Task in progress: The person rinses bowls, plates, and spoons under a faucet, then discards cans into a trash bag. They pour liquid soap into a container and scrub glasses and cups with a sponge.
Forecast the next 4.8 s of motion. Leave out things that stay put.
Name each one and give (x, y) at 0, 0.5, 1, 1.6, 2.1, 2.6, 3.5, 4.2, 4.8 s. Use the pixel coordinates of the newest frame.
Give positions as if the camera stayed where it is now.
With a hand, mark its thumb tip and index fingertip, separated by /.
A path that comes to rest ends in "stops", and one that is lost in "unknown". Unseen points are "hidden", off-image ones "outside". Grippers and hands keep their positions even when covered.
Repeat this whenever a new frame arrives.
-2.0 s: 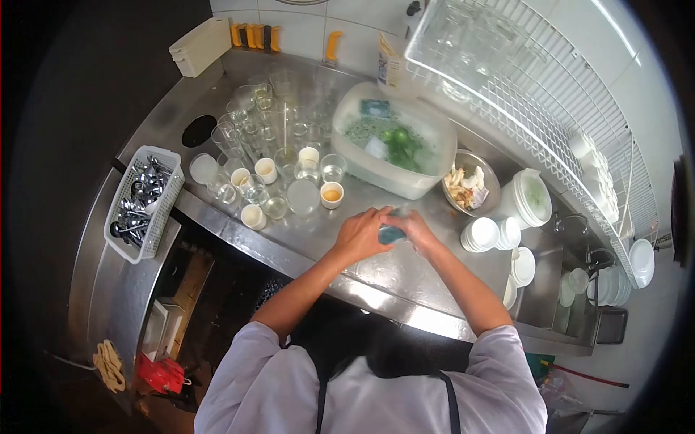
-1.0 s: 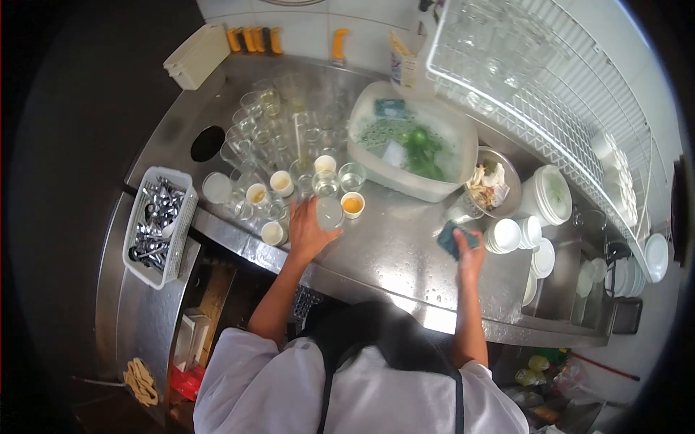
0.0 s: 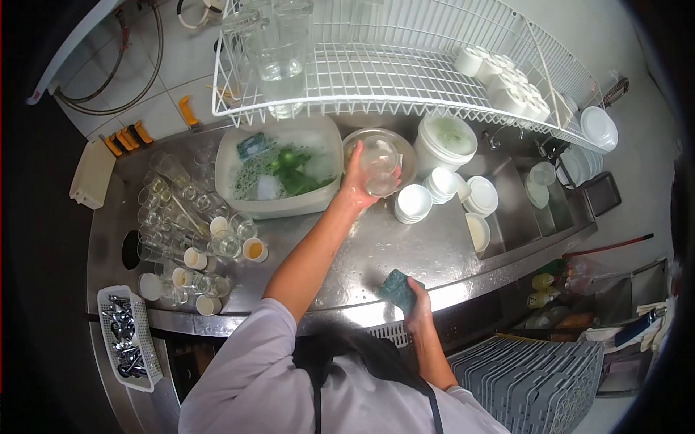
blue-green sponge: (397, 291) (346, 237) (309, 249) (397, 177) (428, 152) (446, 137) stops
wide clear glass: (379, 166) (332, 252) (310, 252) (316, 234) stops
left hand: (362, 143)/(390, 159) (336, 222)/(357, 233) (319, 271)/(302, 229) (330, 252)/(305, 217) (323, 243)/(304, 228) (333, 273)/(331, 269) (552, 263)/(556, 251) (580, 245)/(585, 234) (579, 244)/(584, 234)
right hand: (409, 278)/(402, 277) (349, 217)/(346, 222) (291, 227)/(296, 243) (397, 168)/(402, 162) (444, 150)/(444, 146) (499, 196)/(500, 192) (522, 340)/(522, 337) (552, 321)/(551, 321) (559, 306)/(556, 307)

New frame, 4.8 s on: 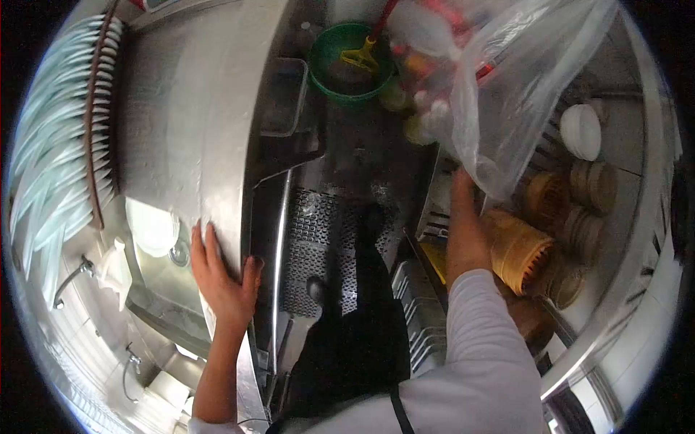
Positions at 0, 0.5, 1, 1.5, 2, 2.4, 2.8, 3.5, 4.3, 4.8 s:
jug of yellow soap: hidden hidden (344, 353) outside outside outside outside outside outside (177, 433)
white jug cap: hidden hidden (398, 267) outside outside outside outside (204, 418) (193, 419) (189, 419)
left hand: (244, 261)/(208, 226) (242, 254)/(208, 222) (243, 279)/(211, 260) outside outside outside outside (195, 418)/(195, 412) (184, 418)/(183, 416) (181, 418)/(180, 416)
right hand: (456, 159)/(451, 159) (466, 138)/(462, 142) (374, 284)/(382, 275) outside outside outside outside (171, 430)/(171, 425) (166, 410)/(159, 406) (160, 407)/(155, 403)

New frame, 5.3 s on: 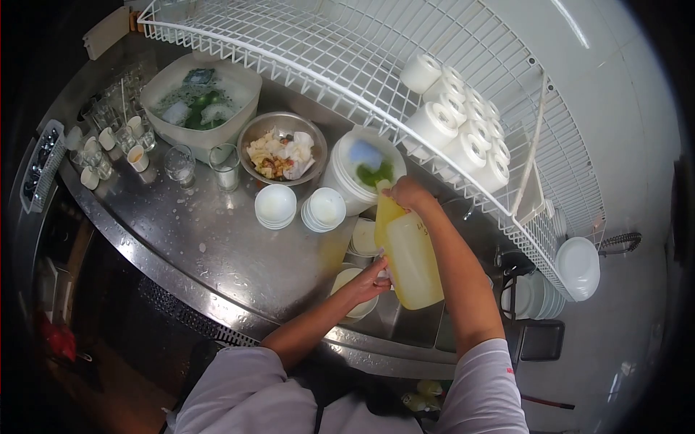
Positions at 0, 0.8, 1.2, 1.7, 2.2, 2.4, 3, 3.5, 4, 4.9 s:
jug of yellow soap: (408, 252) (415, 250) (416, 251) (410, 275) (451, 394) (464, 419) (476, 426) (479, 414) (441, 405) hidden
white jug cap: (383, 273) (385, 274) (381, 273) (373, 241) (479, 360) (493, 397) (500, 411) (502, 406) (440, 409) hidden
left hand: (384, 255)/(395, 261) (389, 254)/(400, 261) (385, 248)/(395, 253) (378, 224)/(381, 224) (491, 359)/(478, 358) (498, 401)/(494, 395) (496, 415)/(503, 413) (497, 408)/(499, 415) (489, 383)/(493, 383) (487, 378)/(488, 378)
right hand: (378, 191)/(400, 200) (390, 188)/(407, 201) (406, 186)/(417, 202) (419, 245)/(420, 245) (458, 375)/(457, 378) (475, 403)/(470, 405) (489, 413)/(481, 417) (484, 409)/(478, 410) (442, 406)/(438, 405) (418, 415)/(415, 418)

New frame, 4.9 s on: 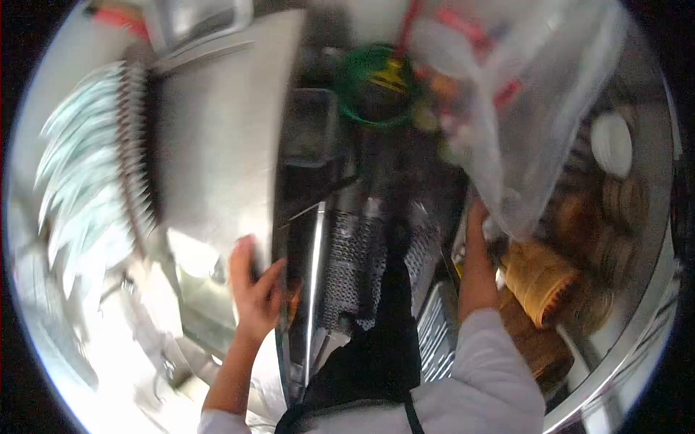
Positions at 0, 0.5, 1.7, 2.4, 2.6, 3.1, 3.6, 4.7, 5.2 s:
blue-green sponge: (187, 408) (187, 408) hidden (181, 402) (186, 419) outside outside outside outside
left hand: (274, 282)/(279, 261) (269, 418)/(260, 412) outside outside outside outside outside outside outside
right hand: (468, 192)/(477, 191) (309, 333)/(313, 328) (190, 401)/(187, 399) (189, 405)/(179, 401) (187, 424)/(183, 417) outside outside outside outside

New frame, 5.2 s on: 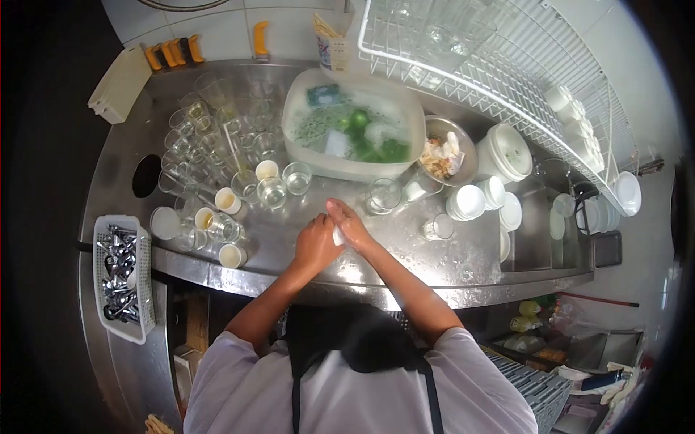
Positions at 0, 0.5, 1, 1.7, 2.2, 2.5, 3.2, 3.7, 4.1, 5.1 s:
blue-green sponge: (375, 237) (367, 252) (381, 258) (332, 228) (397, 246) (431, 256) (323, 224) (355, 239) (382, 251) hidden
small white cup: (338, 234) (345, 197) (351, 190) stops
small clear glass: (296, 178) (296, 178) (305, 187) (329, 241) (384, 257) (430, 252) stops
small clear glass: (271, 192) (271, 192) (271, 192) (271, 192) (271, 192) (271, 200) (323, 237) (376, 234) (385, 231) (385, 231)
small clear glass: (245, 184) (245, 184) (245, 184) (245, 184) (245, 184) (245, 184) (245, 184) (243, 185) (284, 224) (331, 247)
left hand: (340, 244)/(332, 218) (354, 212)/(331, 182) (316, 201)/(301, 194) (342, 240)/(338, 228) (314, 237)/(294, 206) (291, 211)/(271, 201) (341, 237)/(334, 215) (269, 204)/(246, 186) (280, 213)/(278, 215) (335, 263)/(337, 234)
right hand: (328, 205)/(327, 203) (376, 238)/(375, 240) (396, 239)/(382, 240) (334, 214)/(335, 223) (383, 265)/(386, 251) (423, 257)/(436, 250) (325, 216)/(327, 229) (360, 248)/(368, 237) (385, 237)/(385, 236) (342, 265)/(350, 257)

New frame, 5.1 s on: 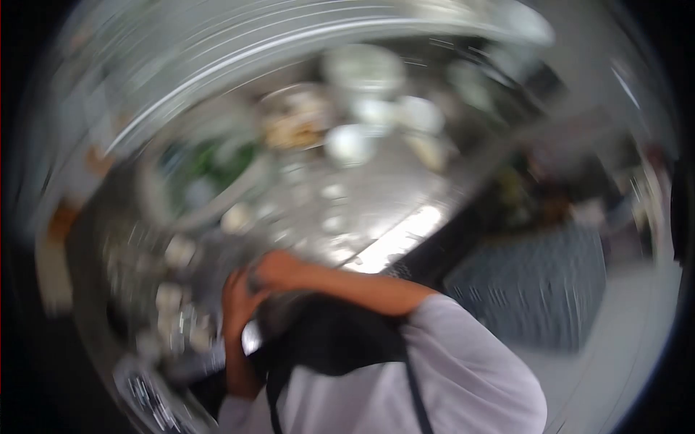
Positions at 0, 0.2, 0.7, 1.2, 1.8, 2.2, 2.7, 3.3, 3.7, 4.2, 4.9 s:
blue-green sponge: hidden hidden (255, 277) (271, 285) (215, 283) (205, 270) (252, 268) (184, 288) (184, 294) (184, 302) (229, 289)
small clear glass: (253, 281) (269, 269) (271, 266) stops
small white cup: (202, 334) (202, 334) (205, 338) (207, 281) (229, 292) (212, 279) (213, 237) stops
small white cup: (180, 251) (180, 251) (180, 251) (180, 251) (180, 251) (180, 251) (180, 251) (218, 293) (212, 291) (200, 279) (189, 261)
left hand: (264, 292)/(247, 268) (215, 315)/(194, 308) (213, 333)/(190, 341) (217, 283)/(192, 282) (239, 291)/(219, 278) (227, 279)/(204, 266) (196, 263)/(175, 260) (206, 290)/(212, 278) (214, 295)/(194, 286) (190, 290)/(196, 275) (185, 272)/(177, 269)
right hand: (269, 290)/(271, 279) (285, 277)/(279, 272) (247, 282)/(252, 269) (260, 285)/(269, 273) (202, 294)/(203, 278) (192, 242)/(197, 246) (244, 236)/(243, 247) (184, 289)/(171, 271) (184, 282)/(187, 273) (186, 310)/(174, 299) (215, 277)/(224, 274)

